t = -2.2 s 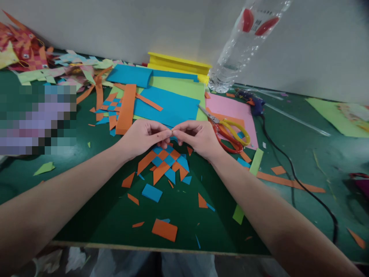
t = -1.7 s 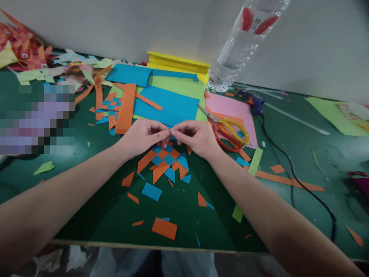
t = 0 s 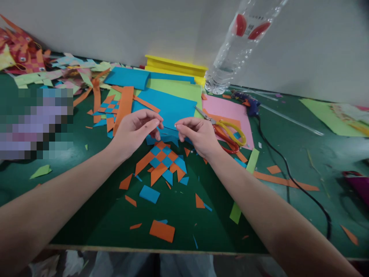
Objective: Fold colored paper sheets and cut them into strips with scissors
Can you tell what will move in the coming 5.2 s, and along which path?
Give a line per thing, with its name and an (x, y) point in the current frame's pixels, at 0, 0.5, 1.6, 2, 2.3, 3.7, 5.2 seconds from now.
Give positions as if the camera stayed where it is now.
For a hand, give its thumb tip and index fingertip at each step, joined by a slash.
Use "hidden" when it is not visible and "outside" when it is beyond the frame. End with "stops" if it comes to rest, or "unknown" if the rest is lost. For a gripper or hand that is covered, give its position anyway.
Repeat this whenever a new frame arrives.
orange and blue woven paper fish: (161, 158) (161, 158) (161, 158) (163, 155) (164, 148) (164, 150) (159, 147)
left hand: (159, 120)/(162, 124) (159, 120)/(158, 125) (160, 155)/(161, 142) (163, 145)/(159, 139) (168, 133)/(163, 127) (165, 133)/(168, 128) (167, 130)/(163, 118)
right hand: (175, 126)/(174, 127) (173, 129)/(172, 131) (174, 128)/(173, 129) (176, 125)/(175, 126) (173, 127)/(172, 128) (169, 136)/(166, 138) (167, 134)/(170, 141)

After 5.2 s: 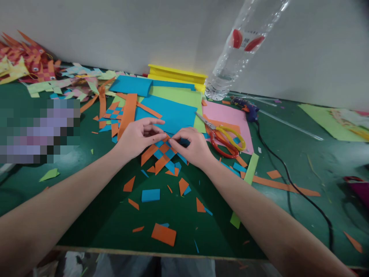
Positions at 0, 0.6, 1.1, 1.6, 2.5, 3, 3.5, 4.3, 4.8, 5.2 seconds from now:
orange and blue woven paper fish: (161, 152) (160, 150) (159, 149) (158, 145) (161, 144) stops
wide folded orange paper strip: (129, 115) (129, 115) (129, 115) (129, 115) (128, 116) (131, 115) (140, 118) (153, 112) stops
narrow orange paper strip: (148, 110) (148, 110) (148, 110) (148, 110) (148, 110) (150, 110) (155, 110) (169, 108) (168, 105) (168, 105)
left hand: (168, 136)/(165, 124) (165, 134)/(163, 125) (165, 136)/(157, 131) (162, 128)/(154, 125) (136, 117)/(128, 110) (137, 122)/(132, 111) (141, 120)/(142, 108) (152, 129)/(156, 122) (134, 108)/(132, 98) (122, 109)/(104, 92)
right hand: (169, 139)/(172, 146) (176, 130)/(175, 139) (180, 128)/(178, 138) (171, 136)/(170, 133) (176, 133)/(173, 131) (177, 133)/(174, 132) (177, 133)/(174, 132) (177, 133)/(174, 132) (175, 136)/(172, 134) (174, 135)/(173, 134)

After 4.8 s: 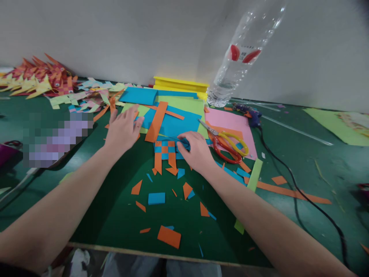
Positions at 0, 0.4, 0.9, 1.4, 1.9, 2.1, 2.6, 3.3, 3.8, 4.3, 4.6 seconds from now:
orange and blue woven paper fish: (165, 151) (165, 151) (165, 151) (165, 151) (165, 151) (165, 151) (165, 151) (166, 150) (163, 146) (125, 120) (124, 124)
orange and blue woven paper fish: (126, 125) (127, 125) (126, 124) (127, 124) (125, 114) (120, 109) (124, 122) (124, 122) (124, 122) hidden hidden
left hand: (142, 118)/(140, 108) (131, 118)/(115, 104) (130, 122)/(120, 110) (134, 127)/(129, 116) (123, 114)/(125, 114) (116, 108)/(117, 108) (155, 133)/(152, 132) (170, 163)/(174, 139) (166, 143)/(166, 130) (121, 104)/(117, 100) (115, 101)/(109, 97)
right hand: (179, 142)/(176, 141) (178, 141)/(177, 141) (179, 142)/(177, 140) (178, 142)/(177, 140) (178, 142)/(177, 140) (178, 142)/(177, 139) (186, 140)/(177, 139) (185, 140)/(177, 139) (183, 137)/(178, 137) stops

